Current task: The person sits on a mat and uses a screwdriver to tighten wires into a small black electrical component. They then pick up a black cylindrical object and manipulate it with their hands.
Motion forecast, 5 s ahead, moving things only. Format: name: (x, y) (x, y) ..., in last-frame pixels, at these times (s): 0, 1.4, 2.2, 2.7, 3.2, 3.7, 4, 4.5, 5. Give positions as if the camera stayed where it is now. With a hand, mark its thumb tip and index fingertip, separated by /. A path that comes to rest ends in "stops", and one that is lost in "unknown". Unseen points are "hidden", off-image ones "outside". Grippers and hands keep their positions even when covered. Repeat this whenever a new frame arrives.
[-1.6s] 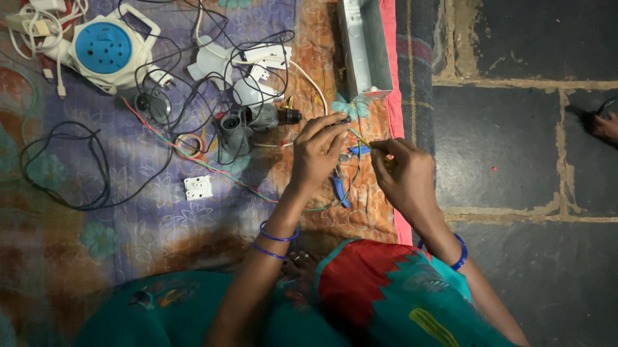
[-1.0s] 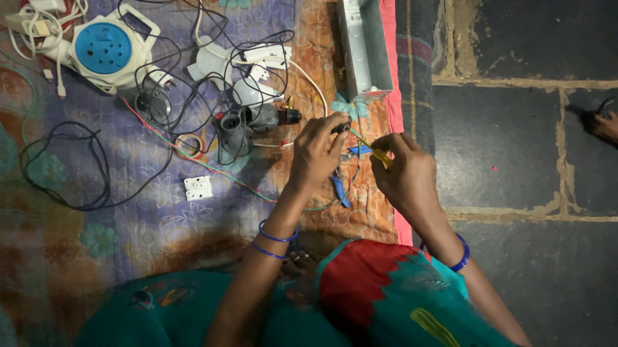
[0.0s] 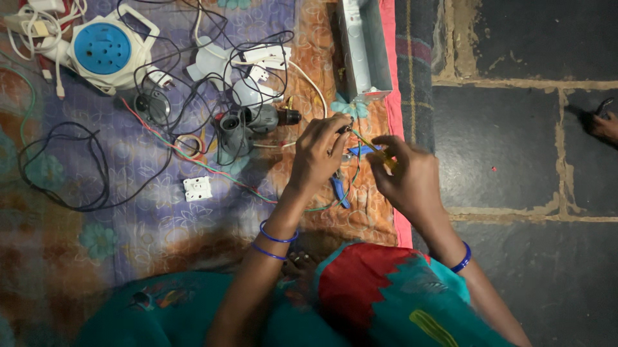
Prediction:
right hand: (370, 157)/(378, 144) (371, 155)/(385, 151) (376, 150)/(384, 151) (373, 152)/(387, 150) (372, 158)/(388, 146) (374, 150)/(384, 150) (373, 152)/(387, 146) (375, 150)/(385, 154) (383, 152)/(387, 145)

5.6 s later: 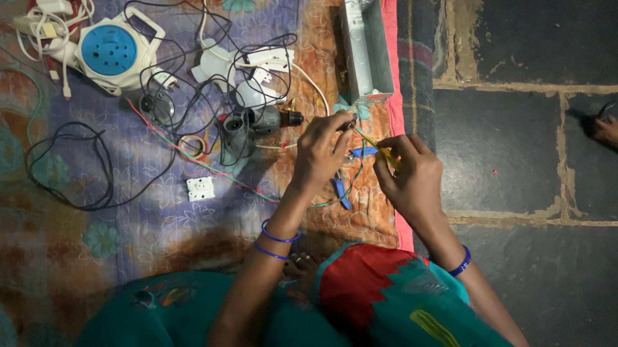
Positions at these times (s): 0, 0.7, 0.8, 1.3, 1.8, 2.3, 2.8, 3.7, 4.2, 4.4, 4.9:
yellow screwdriver: (380, 149) (375, 144) (375, 145) (378, 150) (378, 146) (385, 120) (361, 122) (355, 126) stops
small black bulb holder: (348, 124) (351, 121) (351, 121) (352, 122) (348, 128) (313, 122) (316, 125) (328, 125) stops
left hand: (350, 131)/(348, 115) (350, 128)/(350, 118) (351, 128)/(352, 118) (353, 132)/(356, 122) (351, 136)/(351, 125) (312, 126)/(315, 112) (315, 129)/(317, 113) (327, 126)/(327, 113) (330, 127)/(332, 117) stops
right hand: (379, 155)/(383, 147) (381, 150)/(383, 148) (384, 151)/(382, 150) (390, 150)/(382, 154) (390, 144)/(380, 150) (372, 132)/(375, 128) (356, 131)/(362, 126) (338, 137)/(347, 131) stops

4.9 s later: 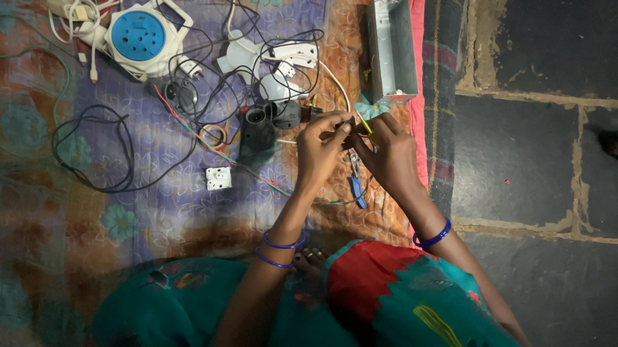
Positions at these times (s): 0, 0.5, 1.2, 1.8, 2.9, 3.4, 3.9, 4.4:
small black bulb holder: (347, 127) (346, 126) (348, 126) (348, 127) (350, 139) stops
left hand: (346, 126)/(349, 116) (347, 125)/(350, 116) (348, 126)/(353, 115) (350, 126)/(352, 115) (353, 137)/(354, 131) (353, 148)/(356, 131) (351, 147)/(353, 135) (349, 146)/(351, 135)
right hand: (352, 137)/(363, 129) (357, 136)/(365, 129) (358, 136)/(362, 129) (359, 136)/(361, 129) (359, 144)/(364, 138) (362, 144)/(364, 139) (360, 145)/(362, 134) (358, 143)/(366, 143)

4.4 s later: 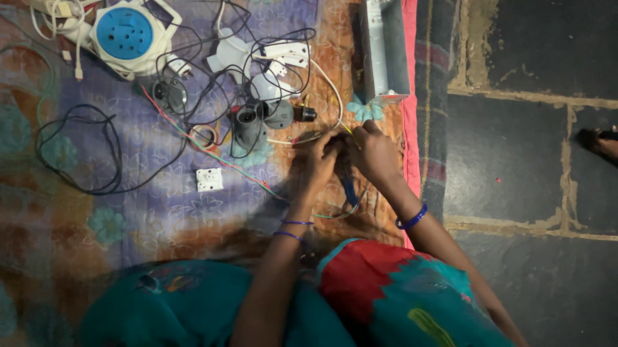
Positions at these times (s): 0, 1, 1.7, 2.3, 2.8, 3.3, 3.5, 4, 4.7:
yellow screwdriver: (349, 131) (361, 129) (348, 128) (357, 126) (370, 125) (357, 129) (359, 127) (364, 122) (348, 125)
small black bulb holder: (338, 141) (339, 140) (338, 142) (337, 140) (337, 139) (320, 135) (320, 136) (322, 138) (324, 139)
left hand: (341, 145)/(342, 133) (342, 142)/(345, 135) (339, 145)/(341, 131) (340, 140)/(343, 133) (342, 140)/(345, 135) (325, 138)/(324, 129) (328, 142)/(324, 129) (331, 142)/(328, 130) (329, 145)/(330, 131)
right hand: (349, 141)/(357, 141) (354, 142)/(361, 135) (350, 139)/(360, 138) (350, 137)/(362, 137) (360, 138)/(364, 130) (350, 145)/(345, 131) (352, 138)/(355, 133) (349, 130)/(348, 126) (341, 137)/(343, 132)

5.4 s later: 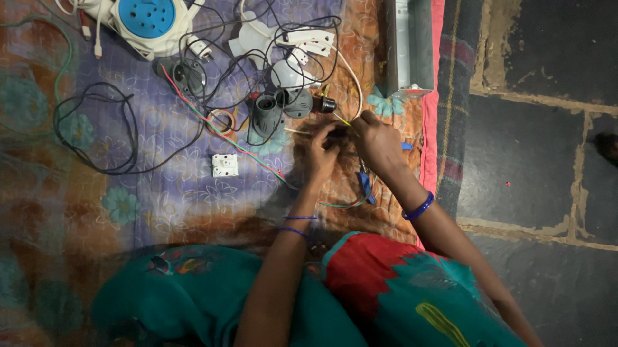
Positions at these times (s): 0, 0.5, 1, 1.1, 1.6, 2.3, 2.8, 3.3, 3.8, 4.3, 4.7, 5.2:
yellow screwdriver: (346, 122) (358, 110) (390, 94) (395, 94) (384, 94) (397, 119) (395, 119) (396, 119) (405, 125) (408, 131) stops
small black bulb holder: (337, 133) (337, 121) (341, 86) (344, 86) (348, 92) (336, 86) (339, 86) (339, 87) (346, 91) stops
red and green twisted wire: (277, 173) (274, 174) (322, 179) (322, 181) (335, 178) (331, 182) (331, 181) (335, 176) (336, 178) (336, 176) stops
left hand: (338, 146)/(341, 125) (342, 127)/(341, 111) (349, 99)/(343, 66) (349, 101)/(345, 67) (352, 104)/(352, 71) (342, 102)/(335, 68) (339, 103)/(336, 69) (342, 102)/(344, 66) (343, 102)/(352, 69) (342, 102)/(357, 73) (342, 101)/(361, 75) (336, 102)/(359, 75)
right hand: (352, 133)/(356, 129) (349, 118)/(360, 114) (365, 97)/(368, 87) (366, 95)/(372, 87) (365, 93)/(386, 103) (396, 129)/(395, 108) (398, 127)/(395, 111) (398, 130)/(396, 117) (395, 126)/(408, 120) (399, 135)/(413, 124) stops

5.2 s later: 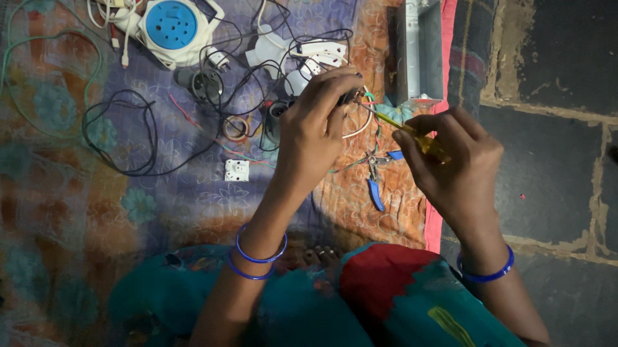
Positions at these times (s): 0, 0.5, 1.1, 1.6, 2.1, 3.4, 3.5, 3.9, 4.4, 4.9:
small black bulb holder: (350, 96) (351, 96) (350, 96) (351, 95) (351, 91) (354, 90) (353, 91) (354, 91) (359, 88) (361, 86)
red and green twisted wire: (340, 170) (340, 169) (340, 167) (342, 166) (343, 169) (342, 168) (342, 168) (343, 165) (349, 157) (350, 157)
left hand: (339, 107)/(356, 80) (344, 104)/(358, 80) (342, 102)/(359, 80) (341, 104)/(358, 80) (350, 106)/(353, 73) (354, 105)/(360, 74) (354, 103)/(358, 68) (352, 103)/(361, 72) (354, 101)/(364, 71) (355, 99)/(365, 64)

